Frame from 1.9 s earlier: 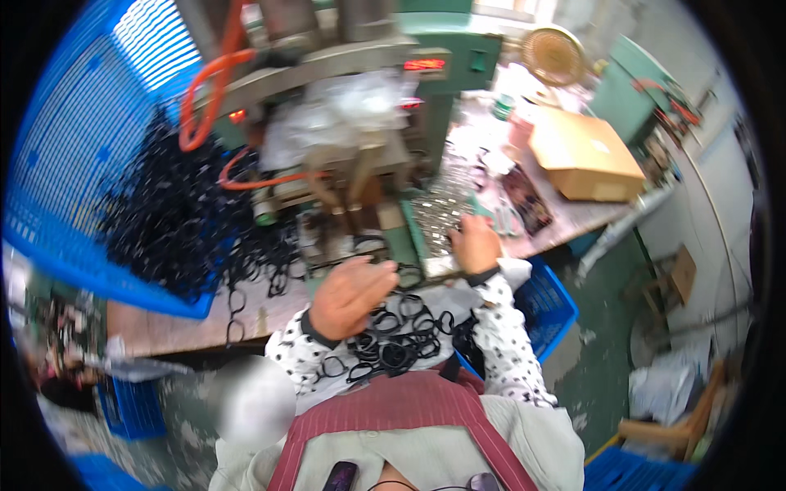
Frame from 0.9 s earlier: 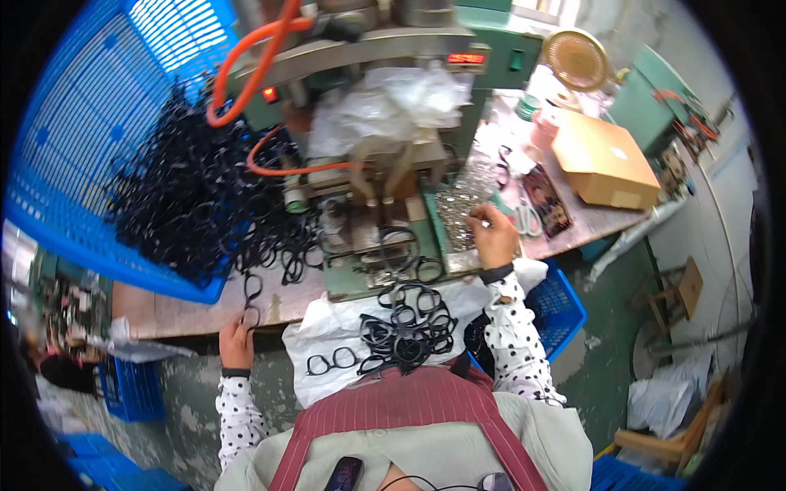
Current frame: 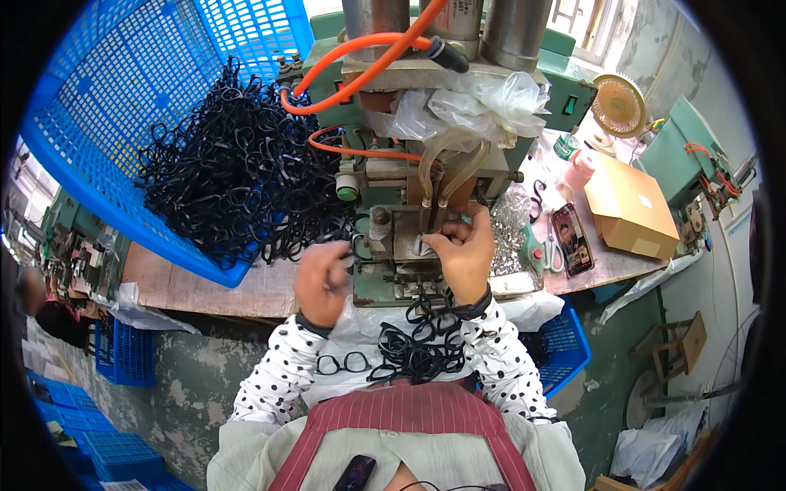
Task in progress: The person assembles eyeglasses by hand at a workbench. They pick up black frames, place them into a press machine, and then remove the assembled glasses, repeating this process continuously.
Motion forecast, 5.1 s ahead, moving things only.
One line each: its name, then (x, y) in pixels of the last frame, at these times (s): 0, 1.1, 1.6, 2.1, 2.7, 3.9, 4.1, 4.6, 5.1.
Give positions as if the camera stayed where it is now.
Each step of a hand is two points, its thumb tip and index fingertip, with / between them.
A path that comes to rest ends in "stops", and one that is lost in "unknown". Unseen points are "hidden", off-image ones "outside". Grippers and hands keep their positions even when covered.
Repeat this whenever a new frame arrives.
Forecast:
black eyeglass frame: (344, 270) (432, 270) (432, 270) (432, 270) (432, 270) hidden hidden hidden hidden
black eyeglass frame: hidden hidden (308, 221) (328, 238) (372, 274) (437, 267) (436, 276) stops
left hand: (343, 267)/(343, 246) (344, 282)/(353, 273) (305, 230)/(307, 223) (432, 299)/(453, 284) (391, 251)/(391, 229) (433, 303)/(458, 288) (423, 310)/(429, 292) (351, 243)/(356, 227) (319, 212)/(313, 215)
right hand: (427, 233)/(452, 206) (501, 240)/(503, 237) (501, 237)/(500, 236) (447, 247)/(459, 226) (426, 236)/(451, 209) (506, 240)/(509, 238) (512, 241)/(514, 239) (511, 243)/(512, 239) (453, 247)/(455, 231)

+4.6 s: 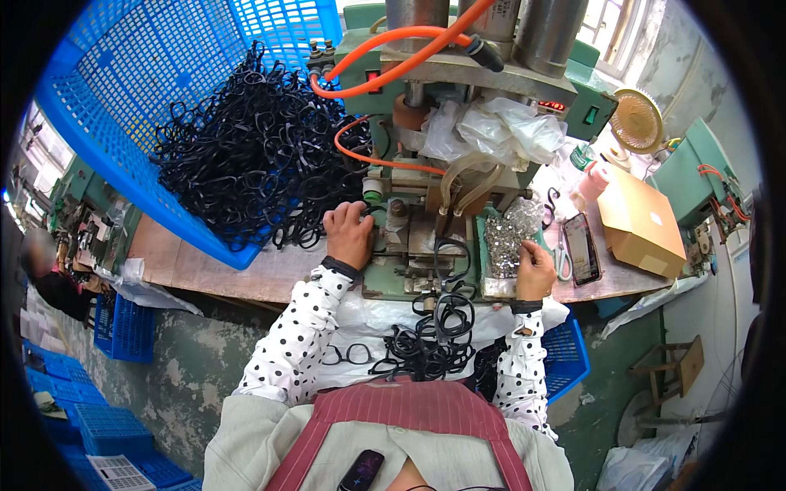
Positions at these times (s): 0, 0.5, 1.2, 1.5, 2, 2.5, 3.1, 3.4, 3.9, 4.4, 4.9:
black eyeglass frame: hidden (337, 198) (360, 183) (402, 277) (449, 263) (449, 271) (449, 271) (449, 271) (449, 271) hidden hidden
black eyeglass frame: hidden hidden hidden hidden hidden hidden (302, 193) (296, 197) (379, 247) (452, 262) hidden
left hand: (365, 234)/(372, 218) (336, 200)/(329, 203) (370, 193)/(374, 181) (406, 260)/(420, 241) (440, 298)/(465, 285) (422, 297)/(427, 271) (312, 198)/(314, 202) (293, 197)/(285, 184) (383, 247)/(379, 227) (445, 298)/(470, 284) (470, 306)/(485, 287)
right hand: (523, 248)/(525, 244) (468, 245)/(471, 229) (445, 232)/(472, 201) (445, 231)/(473, 196) (515, 250)/(526, 237) (514, 252)/(517, 246) (516, 246)/(517, 244) (489, 239)/(491, 229) (446, 238)/(467, 214) (519, 239)/(531, 229) (536, 245)/(538, 239)

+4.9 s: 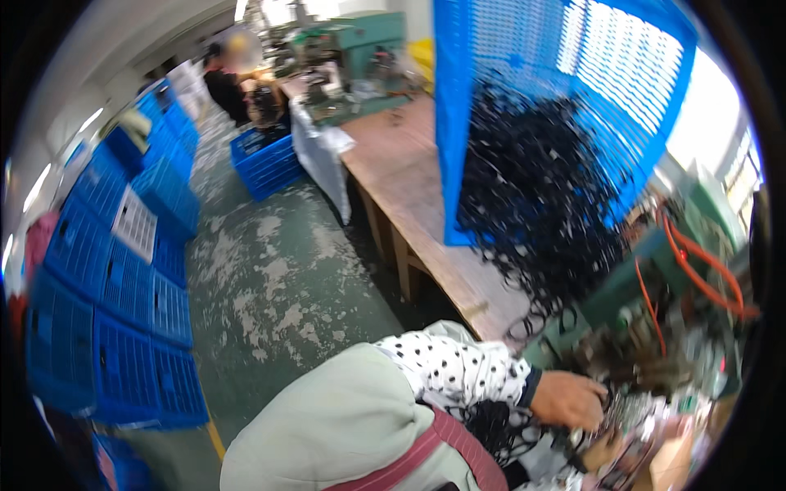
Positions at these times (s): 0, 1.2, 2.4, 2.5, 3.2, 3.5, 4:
black eyeglass frame: hidden (544, 297) (592, 401) stops
black eyeglass frame: (547, 331) (547, 331) (547, 331) (547, 331) (547, 331) (559, 327) (636, 372)
left hand: (570, 433)/(590, 429) (546, 291)/(533, 293) (555, 422)/(582, 413) (551, 420)/(578, 408) (530, 281)/(526, 275) (530, 301)/(527, 294) (563, 337)/(578, 331)
right hand: (610, 428)/(615, 425) (597, 398)/(607, 388) (603, 420)/(606, 419) (604, 421)/(607, 420) (605, 413)/(610, 408) (607, 395)/(613, 388) (599, 377)/(622, 369)

